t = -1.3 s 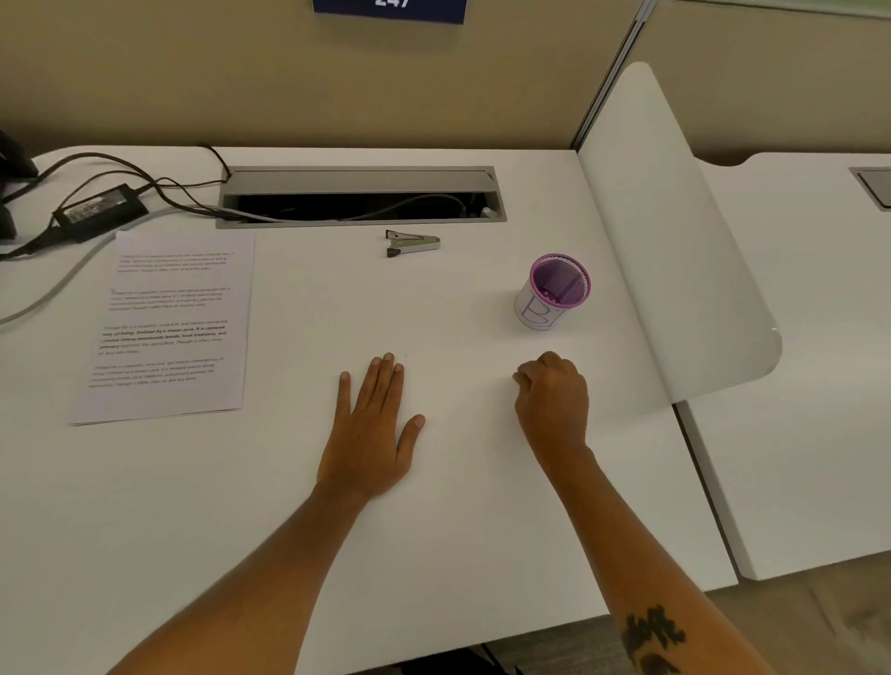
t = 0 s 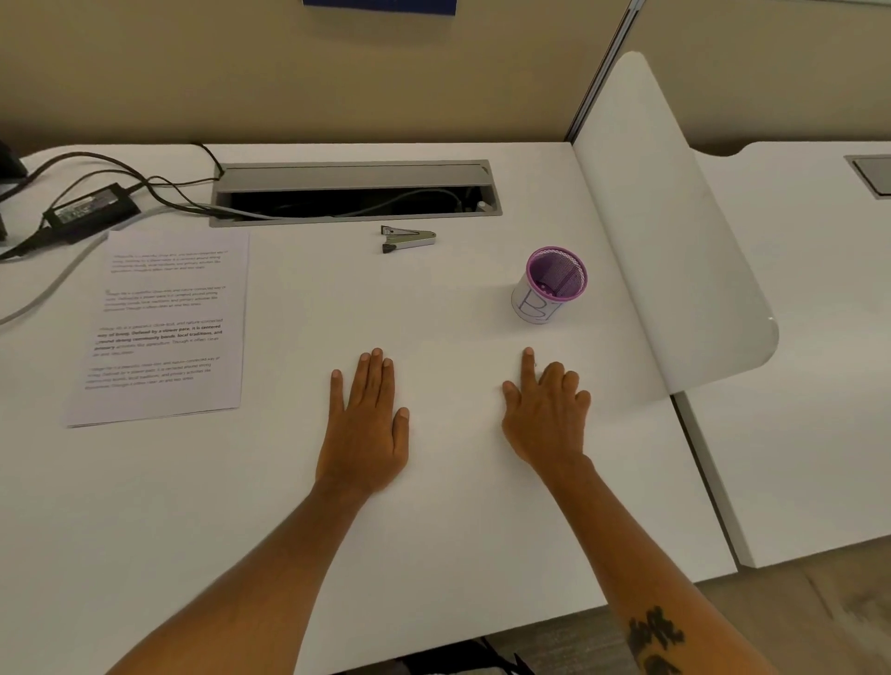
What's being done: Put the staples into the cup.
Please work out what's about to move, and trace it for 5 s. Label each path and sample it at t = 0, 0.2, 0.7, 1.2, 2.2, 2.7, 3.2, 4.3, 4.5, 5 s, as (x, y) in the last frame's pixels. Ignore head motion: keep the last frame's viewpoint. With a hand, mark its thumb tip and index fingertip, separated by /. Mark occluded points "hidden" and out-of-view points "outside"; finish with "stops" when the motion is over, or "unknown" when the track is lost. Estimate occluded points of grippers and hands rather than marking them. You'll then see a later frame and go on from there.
right hand: (513, 385)/(538, 355) (528, 383)/(556, 351) (531, 388)/(555, 353) (520, 382)/(547, 352) (534, 358)/(535, 357) (543, 357)/(541, 362) (572, 338)/(567, 353) (580, 317)/(582, 316) (552, 373)/(552, 369) (543, 360)/(543, 355)

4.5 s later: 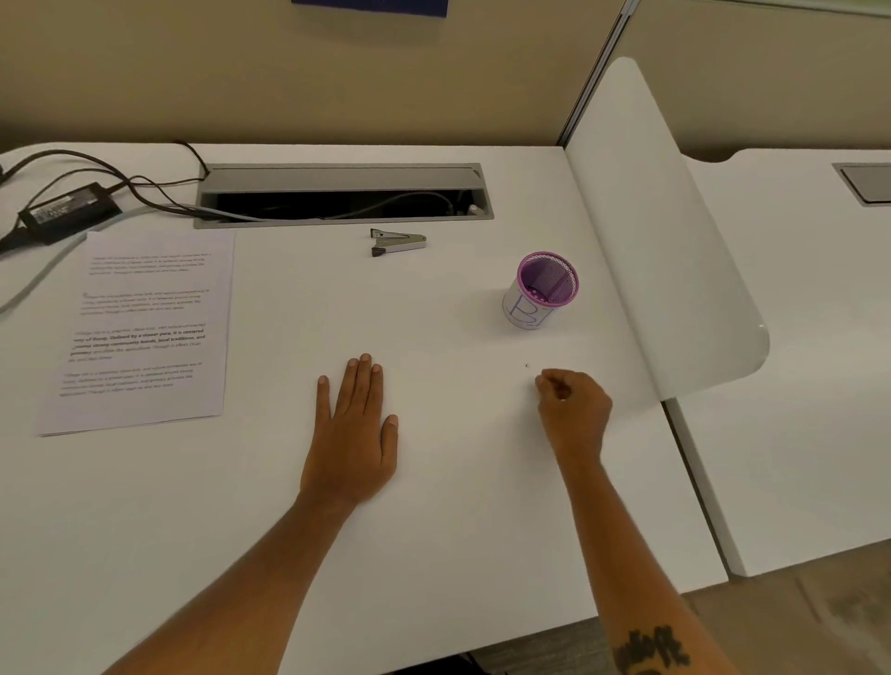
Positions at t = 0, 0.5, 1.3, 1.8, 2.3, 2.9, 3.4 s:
small metal staple: (528, 366) (528, 366) hidden hidden (520, 360) (553, 270) hidden
right hand: (543, 380)/(543, 375) (534, 366)/(534, 361) (529, 359)/(527, 365) (523, 365)/(528, 368) (535, 365)/(531, 367) (567, 268)/(562, 270) (561, 274)/(564, 273)

